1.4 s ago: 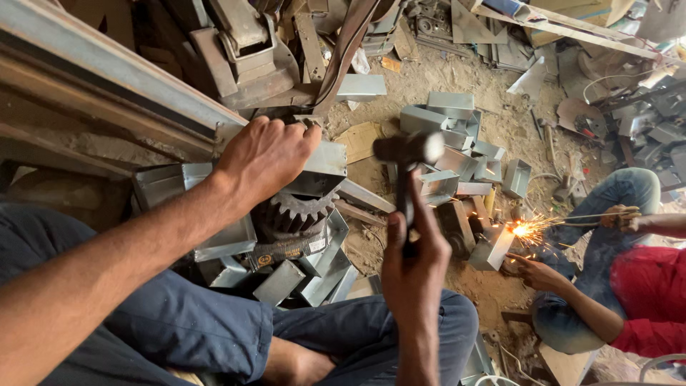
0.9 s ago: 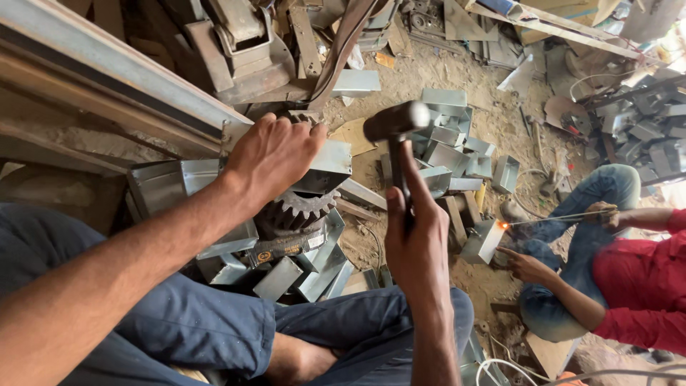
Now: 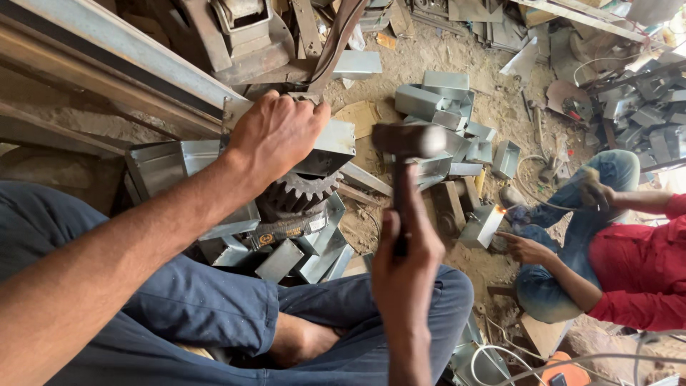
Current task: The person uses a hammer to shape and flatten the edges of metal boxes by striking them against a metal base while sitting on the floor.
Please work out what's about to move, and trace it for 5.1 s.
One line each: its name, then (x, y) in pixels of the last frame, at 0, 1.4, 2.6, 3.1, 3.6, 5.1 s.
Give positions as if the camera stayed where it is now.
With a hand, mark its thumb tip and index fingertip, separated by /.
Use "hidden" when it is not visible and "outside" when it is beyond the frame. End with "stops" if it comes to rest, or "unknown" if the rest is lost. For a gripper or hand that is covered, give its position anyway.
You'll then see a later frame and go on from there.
hammer with dark handle: (404, 174) (357, 251) (356, 247) stops
left hand: (292, 121)/(319, 95) (313, 150)/(313, 105) (317, 151)/(311, 106) (316, 149)/(313, 108) stops
right hand: (394, 204)/(413, 165) (365, 237)/(360, 233) (360, 233)/(359, 228) stops

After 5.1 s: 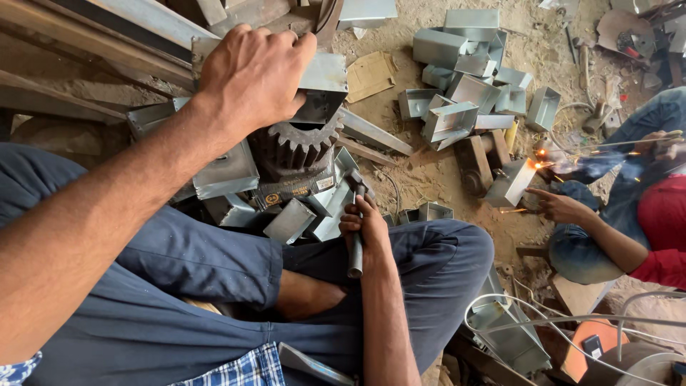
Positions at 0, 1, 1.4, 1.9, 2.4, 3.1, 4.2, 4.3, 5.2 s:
hammer with dark handle: (358, 210) (355, 209) (354, 209) (355, 210) (355, 209) (355, 210) (421, 114) (438, 79) (436, 63)
open sheet-metal box: (277, 78) (277, 79) (276, 78) (277, 80) (277, 78) (276, 80) (316, 68) (314, 66) (296, 82)
left hand: (297, 97)/(291, 49) (298, 96)/(291, 51) (298, 97)/(291, 52) (297, 98)/(290, 53) (296, 95)/(291, 55) (296, 96)/(290, 55) (275, 70)/(279, 48) (272, 76)/(276, 46) (264, 92)/(252, 52)
right hand: (360, 197)/(361, 193) (357, 197)/(358, 189) (356, 197)/(357, 189) (356, 198)/(357, 189) (355, 196)/(357, 189) (355, 198)/(356, 187) (402, 151)/(441, 107) (417, 127)/(462, 68) (414, 113)/(449, 54)

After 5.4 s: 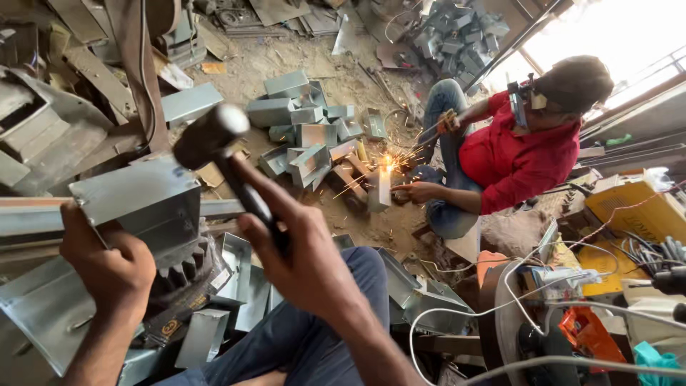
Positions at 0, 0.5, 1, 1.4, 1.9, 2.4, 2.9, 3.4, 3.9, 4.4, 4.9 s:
hammer with dark handle: (234, 179) (238, 180) (225, 182) (234, 175) (199, 200) (177, 205) (160, 217) (104, 207) (108, 155) (153, 178) (261, 141)
open sheet-metal box: (144, 208) (165, 196) (159, 198) (157, 197) (162, 198) (162, 195) (156, 200) (167, 199) (164, 197) (166, 182) (132, 211)
left hand: (108, 223)/(97, 201) (129, 222)/(90, 192) (122, 224)/(96, 193) (117, 222)/(100, 195) (115, 220)/(101, 195) (119, 219)/(103, 194) (118, 219)/(97, 194) (126, 223)/(109, 200) (125, 220)/(110, 201) (130, 204)/(107, 179) (137, 188)/(136, 179)
right hand: (244, 220)/(243, 162) (247, 212)/(239, 158) (250, 221)/(237, 169) (238, 221)/(236, 159) (219, 244)/(196, 180) (194, 247)/(170, 182) (185, 265)/(167, 200) (163, 230)/(135, 159) (148, 208)/(119, 139) (183, 224)/(161, 158) (268, 191)/(277, 132)

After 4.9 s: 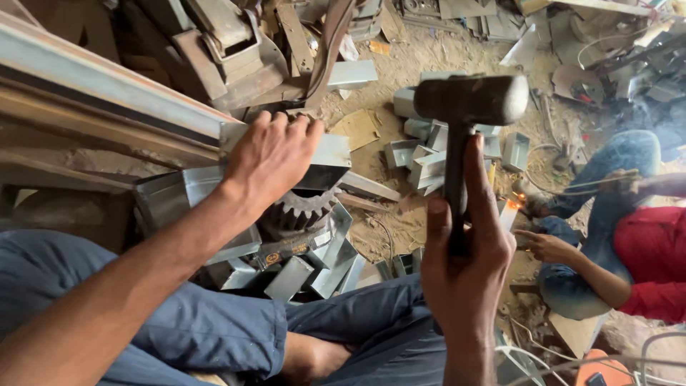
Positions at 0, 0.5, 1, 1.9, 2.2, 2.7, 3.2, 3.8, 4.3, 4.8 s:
hammer with dark handle: (461, 148) (415, 161) (413, 162) (382, 182) (384, 193) (385, 252) (383, 258) (386, 261) (377, 256) (388, 255)
open sheet-metal box: (289, 157) (291, 156) (291, 151) (292, 152) (291, 151) (288, 157) (331, 178) (269, 146) (289, 139) (328, 138)
left hand: (302, 139)/(303, 131) (301, 138)/(300, 135) (301, 137)/(310, 116) (301, 132)/(302, 130) (298, 131)/(300, 124) (314, 171)/(310, 134) (316, 235)/(350, 136) (373, 276)/(375, 251) (369, 276)/(360, 276) (394, 99)/(367, 94)
right hand: (443, 198)/(481, 145) (406, 202)/(424, 156) (397, 201)/(418, 154) (379, 218)/(388, 168) (377, 232)/(390, 185) (378, 263)/(402, 231) (376, 258)/(395, 236) (389, 254)/(402, 235) (584, 212)/(614, 208) (417, 242)/(442, 213)

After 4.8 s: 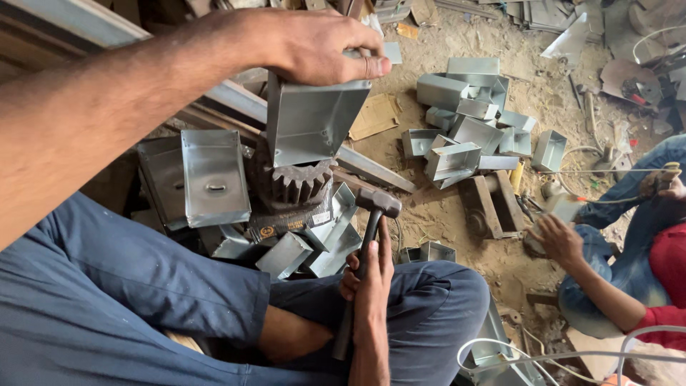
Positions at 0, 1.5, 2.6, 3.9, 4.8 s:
hammer with dark handle: (368, 240) (320, 162) (296, 172) (358, 226) (363, 147)
open sheet-metal box: (313, 109) (306, 116) (302, 123) (292, 119) (287, 131)
left hand: (381, 70)/(359, 67) (375, 72)/(354, 69) (383, 77)/(354, 82) (292, 108)/(275, 82) (304, 108)/(309, 95)
right hand: (400, 229)/(430, 202) (320, 189)/(324, 147) (294, 204)/(299, 158) (362, 230)/(369, 208) (349, 182)/(377, 136)

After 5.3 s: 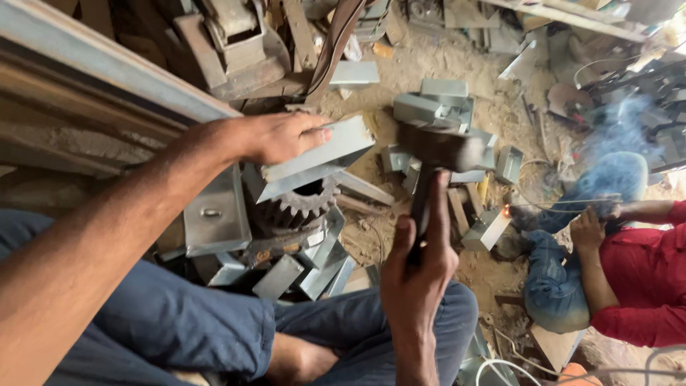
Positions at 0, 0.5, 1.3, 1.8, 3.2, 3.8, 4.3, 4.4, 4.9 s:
hammer with dark handle: (429, 182) (399, 192) (360, 194) (359, 215) (417, 177) (392, 210) (404, 256) (403, 256) (395, 250)
open sheet-metal box: (311, 158) (307, 160) (307, 156) (308, 157) (309, 157) (309, 155) (316, 155) (313, 151) (330, 131)
left hand: (326, 139)/(324, 124) (329, 139)/(327, 128) (327, 134)/(326, 120) (328, 133)/(325, 124) (325, 134)/(321, 121) (321, 136)/(319, 114) (348, 162)/(318, 97) (334, 145)/(309, 99) (302, 109)/(301, 104)
right hand: (406, 219)/(440, 181) (379, 225)/(405, 188) (371, 238)/(407, 194) (339, 250)/(364, 201) (396, 206)/(420, 171) (384, 224)/(413, 191) (396, 253)/(419, 235) (393, 253)/(418, 235) (384, 251)/(410, 231)

